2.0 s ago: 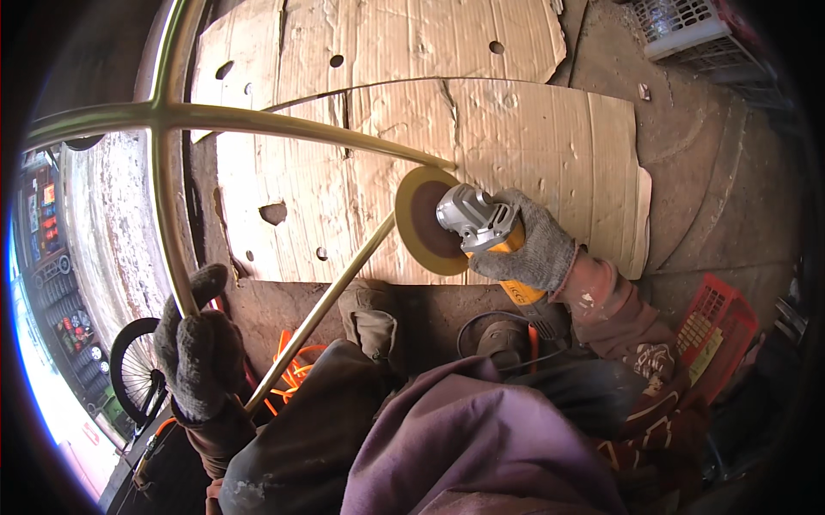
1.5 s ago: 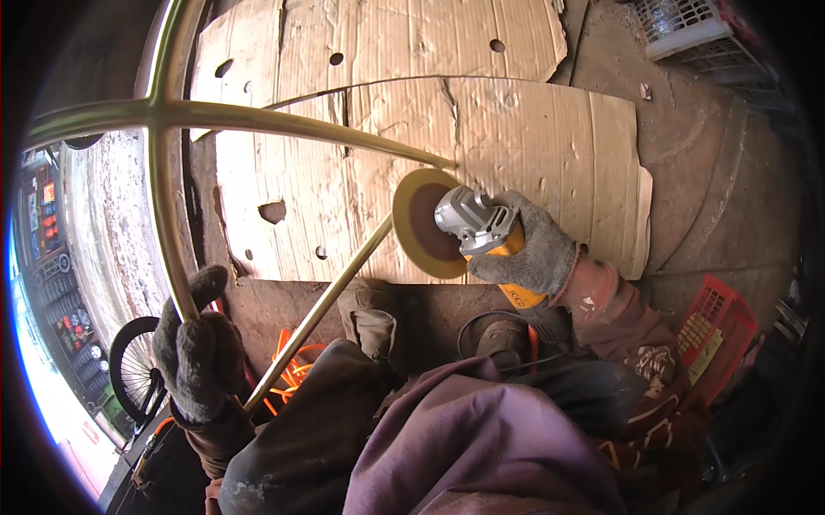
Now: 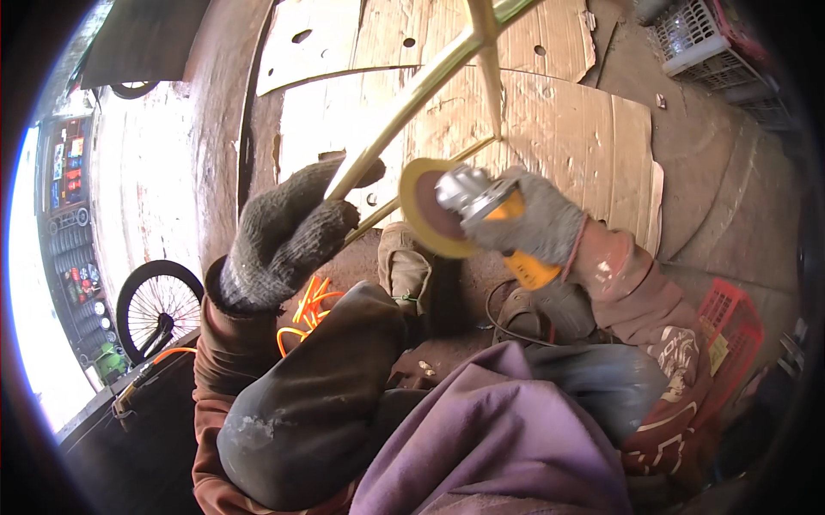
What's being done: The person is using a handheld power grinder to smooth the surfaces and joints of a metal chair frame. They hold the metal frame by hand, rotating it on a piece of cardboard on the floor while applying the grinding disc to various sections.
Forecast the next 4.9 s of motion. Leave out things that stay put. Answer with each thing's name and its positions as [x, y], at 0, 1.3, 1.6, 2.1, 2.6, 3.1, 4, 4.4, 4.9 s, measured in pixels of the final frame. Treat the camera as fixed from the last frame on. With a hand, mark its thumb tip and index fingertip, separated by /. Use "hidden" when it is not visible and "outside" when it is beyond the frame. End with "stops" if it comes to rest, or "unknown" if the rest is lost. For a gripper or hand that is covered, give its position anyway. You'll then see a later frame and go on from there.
yellow angle grinder: [492, 214] [491, 221] [508, 202] [513, 201] [520, 201] [635, 238] [752, 438] [518, 474] [477, 428]
gold metal tube chair frame: [480, 36] [460, 35] [459, 48] [429, 37] [437, 47] outside [116, 178] [104, 225] [434, 112]
left hand: [345, 209]/[361, 172] [331, 206]/[349, 177] [333, 218]/[349, 186] [324, 210]/[339, 177] [325, 210]/[337, 178] [382, 52]/[382, 4] unknown
right hand: [470, 231]/[474, 212] [467, 244]/[475, 208] [483, 221]/[490, 194] [489, 221]/[493, 202] [496, 212]/[502, 195] [626, 222]/[628, 218] unknown

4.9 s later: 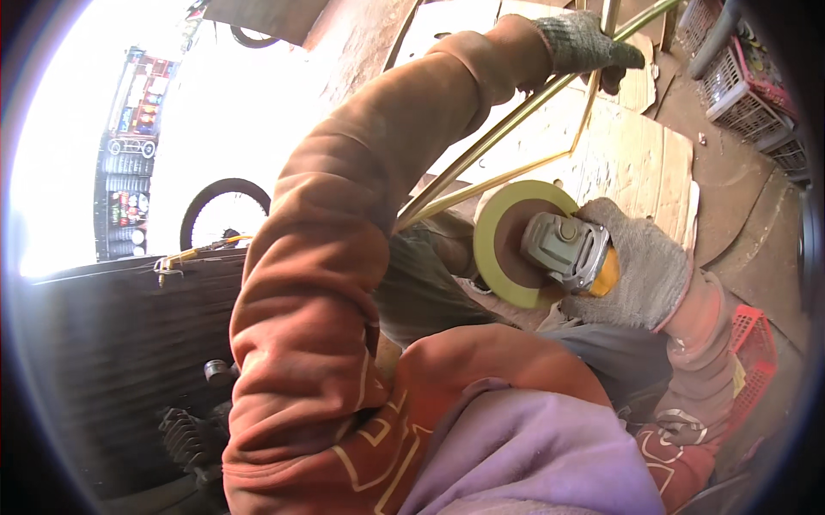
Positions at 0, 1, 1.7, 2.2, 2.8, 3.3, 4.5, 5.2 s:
yellow angle grinder: [580, 257] [538, 213] [530, 205] [536, 202] [532, 222] [521, 209] [514, 205] [528, 206]
gold metal tube chair frame: [567, 77] [528, 108] [539, 113] [541, 121] [541, 119] [541, 119] [539, 117] [540, 111]
left hand: [641, 70]/[616, 82] [612, 60]/[589, 58] [626, 68]/[601, 64] [626, 75]/[603, 67] [624, 78]/[602, 74] [628, 76]/[606, 67] [625, 69]/[604, 65] [624, 66]/[600, 62]
right hand: [568, 302]/[575, 230] [534, 250]/[532, 213] [515, 243]/[513, 212] [534, 241]/[520, 205] [518, 255]/[514, 233] [517, 253]/[527, 212] [507, 248]/[524, 208] [528, 243]/[519, 201]

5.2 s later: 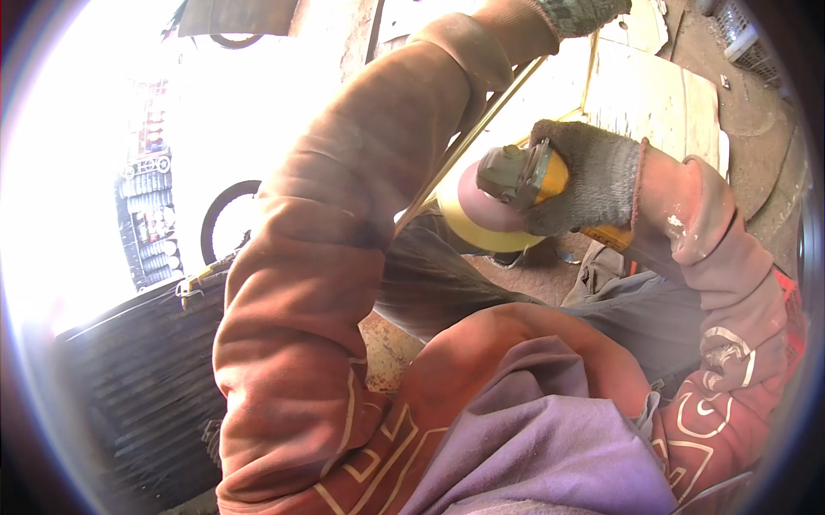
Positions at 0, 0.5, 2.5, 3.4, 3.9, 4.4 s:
yellow angle grinder: [532, 180] [525, 184] [500, 186] [531, 195] [515, 216] [511, 223]
gold metal tube chair frame: [534, 66] [530, 67] [491, 54] [488, 49] [487, 42] [476, 40]
left hand: [625, 1]/outside [621, 2]/[595, 4] outside outside outside outside
right hand: [535, 224]/[523, 174] [517, 226]/[503, 184] [490, 239]/[491, 183] [518, 234]/[532, 189] [503, 258]/[510, 195] [496, 260]/[517, 202]

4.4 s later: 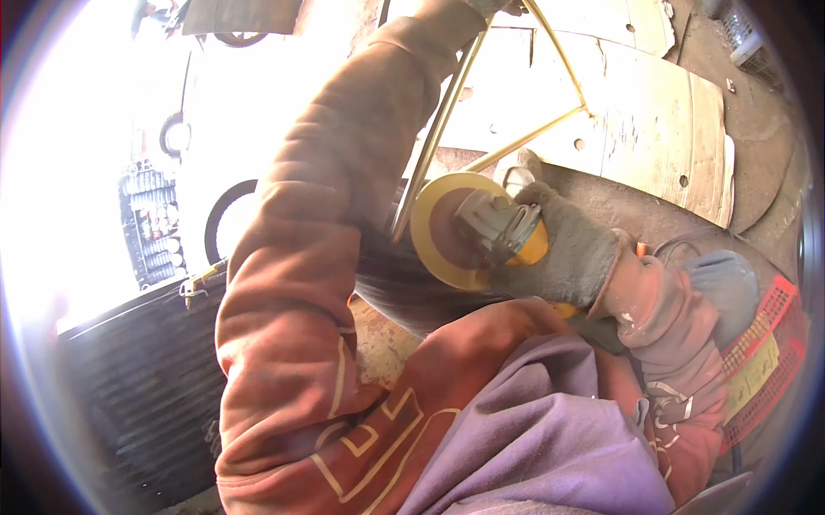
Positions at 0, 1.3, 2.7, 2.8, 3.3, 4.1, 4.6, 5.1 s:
yellow angle grinder: [512, 234] [569, 200] [658, 151] [663, 142] [583, 168] [622, 156] stops
gold metal tube chair frame: [477, 45] [646, 21] outside outside outside [580, 0] [584, 0] outside
left hand: outside [660, 47]/[638, 47] [638, 11]/[614, 13] [634, 11]/[604, 19] [623, 7]/[593, 19] [628, 15]/[623, 16] [624, 8]/[617, 16] outside/[607, 7]
right hand: [496, 273]/[518, 212] [545, 218]/[539, 204] [644, 193]/[620, 138] [661, 190]/[632, 148] [577, 201]/[562, 166] [608, 162]/[608, 152] [611, 163]/[611, 152] [610, 156]/[611, 151]

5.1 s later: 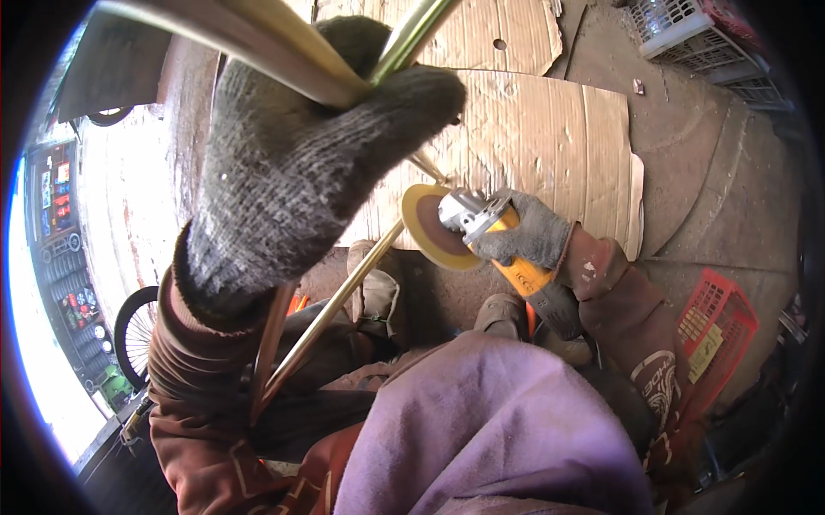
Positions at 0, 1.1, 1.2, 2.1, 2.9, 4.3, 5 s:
yellow angle grinder: [495, 229] [482, 239] [484, 233] [476, 234] [477, 234] [476, 234] [465, 246]
gold metal tube chair frame: [353, 90] [236, 98] [236, 98] [226, 100] [224, 98] [252, 80] [219, 103]
left hand: [438, 65]/[427, 78] [243, 57]/[259, 70] [244, 60]/[261, 70] [231, 66]/[245, 74] [230, 62]/[245, 71] [261, 35]/[276, 50] [223, 72]/[235, 87]
right hand: [473, 245]/[476, 227] [466, 255]/[469, 224] [468, 251]/[470, 223] [458, 247]/[464, 222] [461, 242]/[463, 216] [459, 253]/[461, 220] [447, 265]/[452, 230]

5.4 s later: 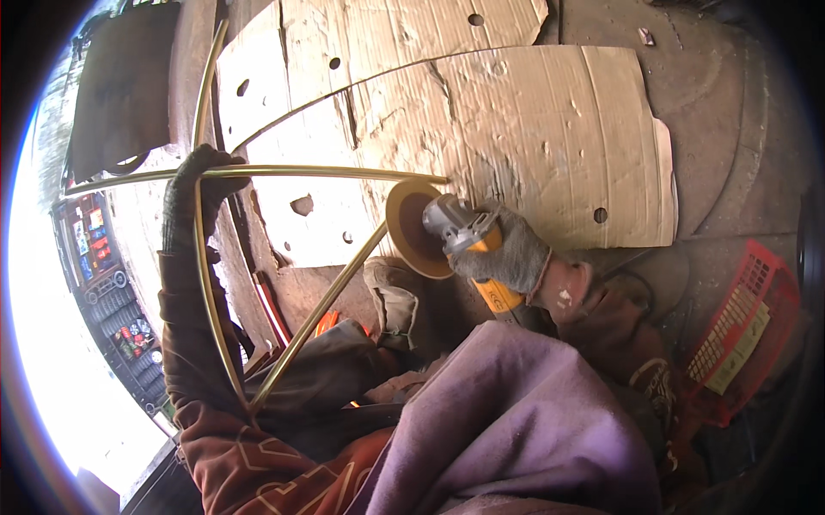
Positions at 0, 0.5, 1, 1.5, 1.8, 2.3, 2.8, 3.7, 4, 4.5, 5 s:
yellow angle grinder: [476, 242] [595, 255] [760, 319] [609, 249] [438, 307] [432, 300] [436, 272] [448, 269] [450, 266] [447, 268] [444, 271]
gold metal tube chair frame: [209, 171] [271, 34] [274, 26] [209, 219] [196, 211] [224, 301] [232, 328] [238, 333] stops
left hand: [201, 153]/[217, 154] [311, 20]/[297, 39] [293, 83]/[334, 2] [221, 233]/[205, 141] [194, 214]/[218, 195] [234, 289]/[237, 280] [249, 316]/[247, 306] stops
right hand: [450, 262]/[459, 223] [578, 262]/[589, 227] [758, 310]/[768, 291] [578, 299]/[613, 207] [413, 339]/[434, 282] [409, 328]/[431, 275] [415, 296]/[437, 261] [428, 283]/[447, 266] [431, 277]/[451, 261] [427, 279]/[448, 262] [425, 285]/[446, 265]

